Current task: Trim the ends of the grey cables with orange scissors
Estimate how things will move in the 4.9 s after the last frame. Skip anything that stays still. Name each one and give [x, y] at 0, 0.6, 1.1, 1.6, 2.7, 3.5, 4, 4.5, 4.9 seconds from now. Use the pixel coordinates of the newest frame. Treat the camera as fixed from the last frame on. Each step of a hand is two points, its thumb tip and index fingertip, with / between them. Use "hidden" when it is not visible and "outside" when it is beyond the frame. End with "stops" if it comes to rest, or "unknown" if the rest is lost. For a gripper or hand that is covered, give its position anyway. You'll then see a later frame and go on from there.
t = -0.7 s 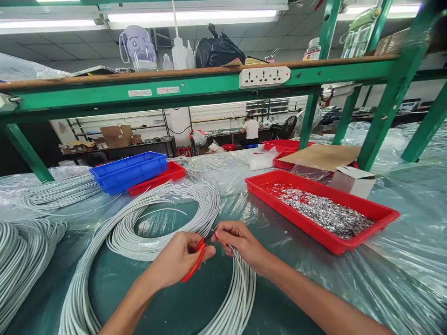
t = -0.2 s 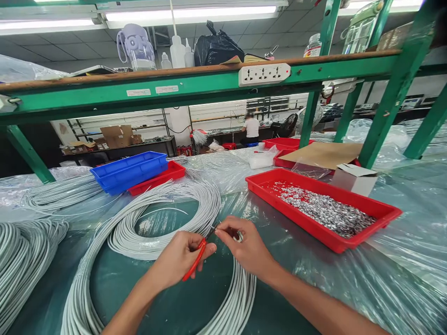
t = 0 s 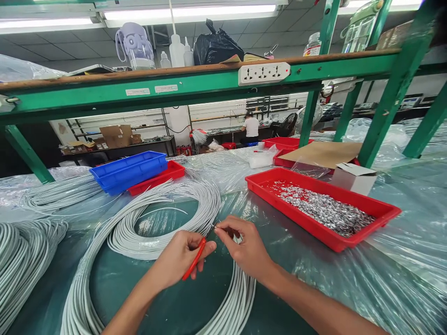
orange scissors: [199, 250] [198, 251] [199, 251] [199, 247] [198, 238] [195, 238] [199, 239] stops
grey cable: [228, 237] [226, 240] [226, 238] [228, 238] [223, 245] [220, 243] [222, 241] [226, 241] [230, 235]
left hand: [218, 245]/[202, 262] [217, 246]/[200, 264] [216, 248]/[197, 265] [215, 241]/[201, 255] [215, 243]/[211, 241] [213, 242]/[206, 243] [209, 243]/[205, 248] [199, 243]/[192, 247] [201, 243]/[191, 247]
right hand: [217, 227]/[218, 237] [214, 227]/[214, 239] [216, 229]/[219, 238] [215, 227]/[220, 235] [220, 236]/[222, 253] [213, 238]/[212, 247] [213, 230]/[211, 246] [215, 222]/[214, 237] [221, 216]/[220, 227]

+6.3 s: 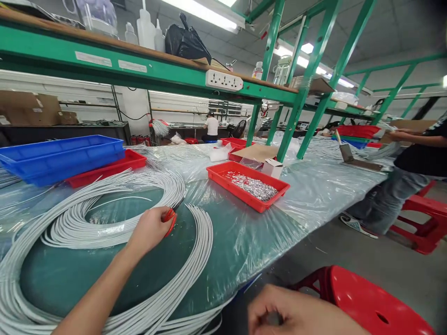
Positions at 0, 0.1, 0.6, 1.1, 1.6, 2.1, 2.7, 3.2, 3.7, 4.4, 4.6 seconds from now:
orange scissors: [172, 216] [169, 217] [168, 216] [163, 206] [163, 209] [163, 212] [170, 219] [170, 222] stops
grey cable: hidden hidden [201, 212] [182, 208] [182, 212] [182, 215] [193, 209] stops
left hand: [174, 216]/[164, 225] [173, 216]/[163, 225] [168, 218]/[161, 224] [172, 203]/[169, 212] [178, 206]/[172, 212] [177, 204]/[166, 219] [182, 214]/[165, 225] [185, 216]/[169, 228] [183, 216]/[167, 229] [185, 216]/[169, 230] [187, 217]/[172, 231]
right hand: [252, 332]/outside [227, 280]/[227, 294] [205, 217]/[208, 217] [181, 212]/[181, 210] [177, 209]/[177, 215] [178, 212]/[177, 216] [185, 196]/[183, 202] [184, 197]/[184, 209] [183, 200]/[185, 212] [183, 200]/[187, 207] [183, 202]/[188, 207]

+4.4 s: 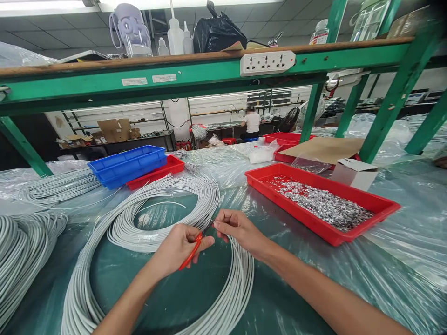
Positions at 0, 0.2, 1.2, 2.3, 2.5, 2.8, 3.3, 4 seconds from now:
orange scissors: [196, 245] [196, 245] [195, 245] [189, 232] [189, 230] [190, 229] [194, 233] [193, 233]
grey cable: [226, 234] [225, 231] [225, 237] [223, 232] [222, 233] [221, 234] [221, 238] [228, 258]
left hand: [215, 241]/[197, 254] [217, 242]/[200, 256] [215, 239]/[197, 253] [209, 222]/[203, 235] [209, 223]/[204, 231] [212, 225]/[204, 231] [211, 234]/[204, 236] [208, 233]/[202, 237]
right hand: [212, 222]/[218, 229] [213, 222]/[219, 229] [212, 221]/[209, 236] [215, 220]/[211, 232] [212, 224]/[210, 237] [210, 226]/[208, 235] [210, 225]/[211, 242] [208, 236]/[214, 254]

